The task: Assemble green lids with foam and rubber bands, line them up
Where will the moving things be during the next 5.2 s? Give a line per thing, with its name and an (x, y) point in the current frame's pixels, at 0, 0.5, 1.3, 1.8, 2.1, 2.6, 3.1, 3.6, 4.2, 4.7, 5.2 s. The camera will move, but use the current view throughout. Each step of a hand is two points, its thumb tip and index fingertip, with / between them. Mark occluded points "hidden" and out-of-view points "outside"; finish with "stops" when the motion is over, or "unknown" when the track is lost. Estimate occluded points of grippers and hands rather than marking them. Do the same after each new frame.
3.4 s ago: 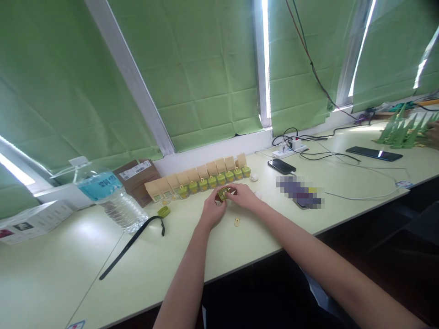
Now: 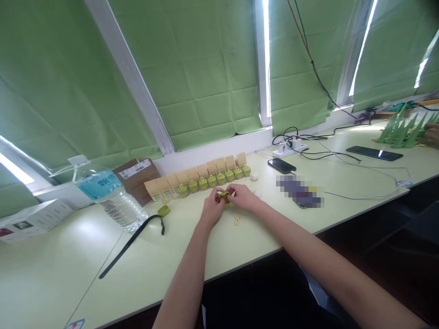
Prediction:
white foam piece: (257, 193) (257, 193) (257, 193) (257, 193) (257, 193) (257, 193) (229, 207) (226, 209) (234, 194) stops
right hand: (228, 197)/(226, 196) (227, 197)/(224, 194) (236, 186)/(235, 186) (230, 199)/(228, 200) (229, 194)/(232, 196) (228, 195)/(230, 193) (228, 198)/(232, 199) (228, 217)/(225, 208) (234, 200)/(232, 192) (231, 196)/(229, 190) (230, 195)/(229, 190)

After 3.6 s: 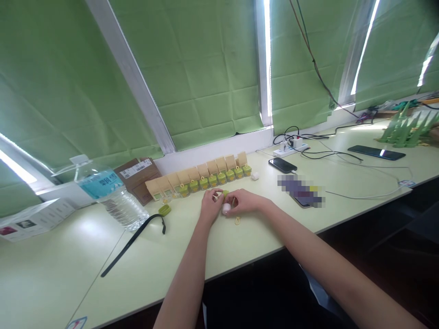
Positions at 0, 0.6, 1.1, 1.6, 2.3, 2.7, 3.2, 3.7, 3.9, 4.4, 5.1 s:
white foam piece: (226, 208) (234, 194) (231, 192) (231, 194) (231, 195) (231, 195) (230, 195) (229, 195) stops
right hand: (228, 216)/(226, 207) (234, 200)/(233, 191) (232, 195)/(230, 189) (231, 194)/(230, 189) (231, 195)/(229, 191) (231, 197)/(230, 191) (229, 201)/(230, 194) (227, 201)/(229, 194) (227, 198)/(228, 194) stops

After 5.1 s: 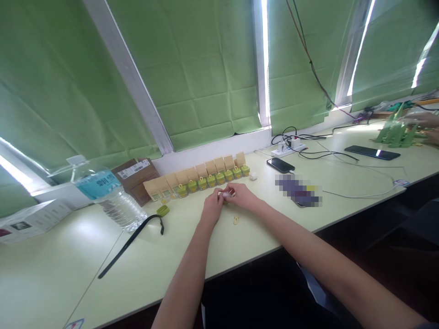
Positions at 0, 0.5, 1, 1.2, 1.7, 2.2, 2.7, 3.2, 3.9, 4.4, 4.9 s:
green square lid: (224, 201) (225, 200) (220, 192) (220, 194) (232, 186) (230, 187) stops
right hand: (225, 197)/(225, 196) (225, 196)/(224, 195) (224, 191)/(223, 185) (223, 195)/(222, 188) (224, 195)/(228, 184) (225, 196)/(226, 188) stops

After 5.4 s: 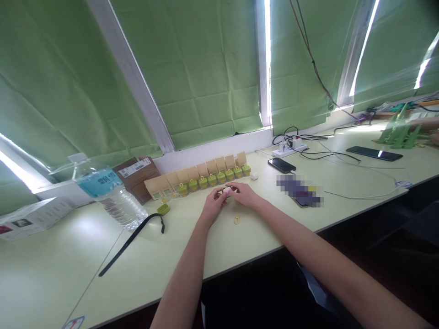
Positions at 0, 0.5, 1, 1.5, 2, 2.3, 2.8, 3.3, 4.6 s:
small clear plastic container: (169, 194) (169, 194) (169, 194) (186, 192) (202, 191) (212, 190) (226, 196) stops
left hand: (228, 192)/(227, 189) (227, 195)/(226, 193) (199, 191)/(200, 189) (178, 198)/(177, 193) (177, 191)/(177, 193) (210, 193)/(210, 195) (231, 200)/(231, 198) (231, 200)/(226, 193) (231, 200)/(225, 186)
right hand: (227, 191)/(225, 187) (227, 197)/(225, 189) (229, 198)/(226, 190) (228, 200)/(225, 191) (228, 199)/(225, 191) (230, 192)/(229, 184) (228, 187)/(229, 176) (227, 191)/(227, 180) (227, 188)/(228, 185)

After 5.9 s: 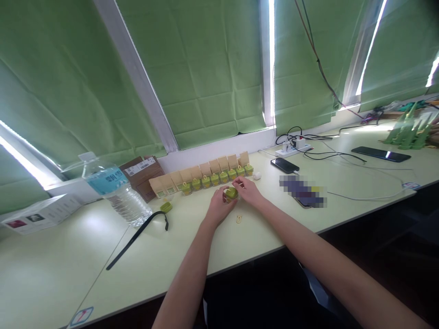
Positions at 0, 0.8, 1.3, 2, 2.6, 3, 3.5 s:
green square lid: (231, 194) (230, 194) (231, 194) (179, 196) (178, 189) stops
small clear plastic container: (230, 199) (229, 200) (230, 200) (179, 202) (178, 194) stops
left hand: (236, 201)/(230, 189) (236, 201)/(231, 189) (235, 201)/(232, 188) (185, 199)/(175, 196) (181, 193)/(175, 191) (174, 193)/(173, 186) (168, 198)/(168, 198)
right hand: (234, 183)/(233, 186) (235, 187)/(231, 189) (235, 188)/(232, 189) (233, 192)/(231, 192) stops

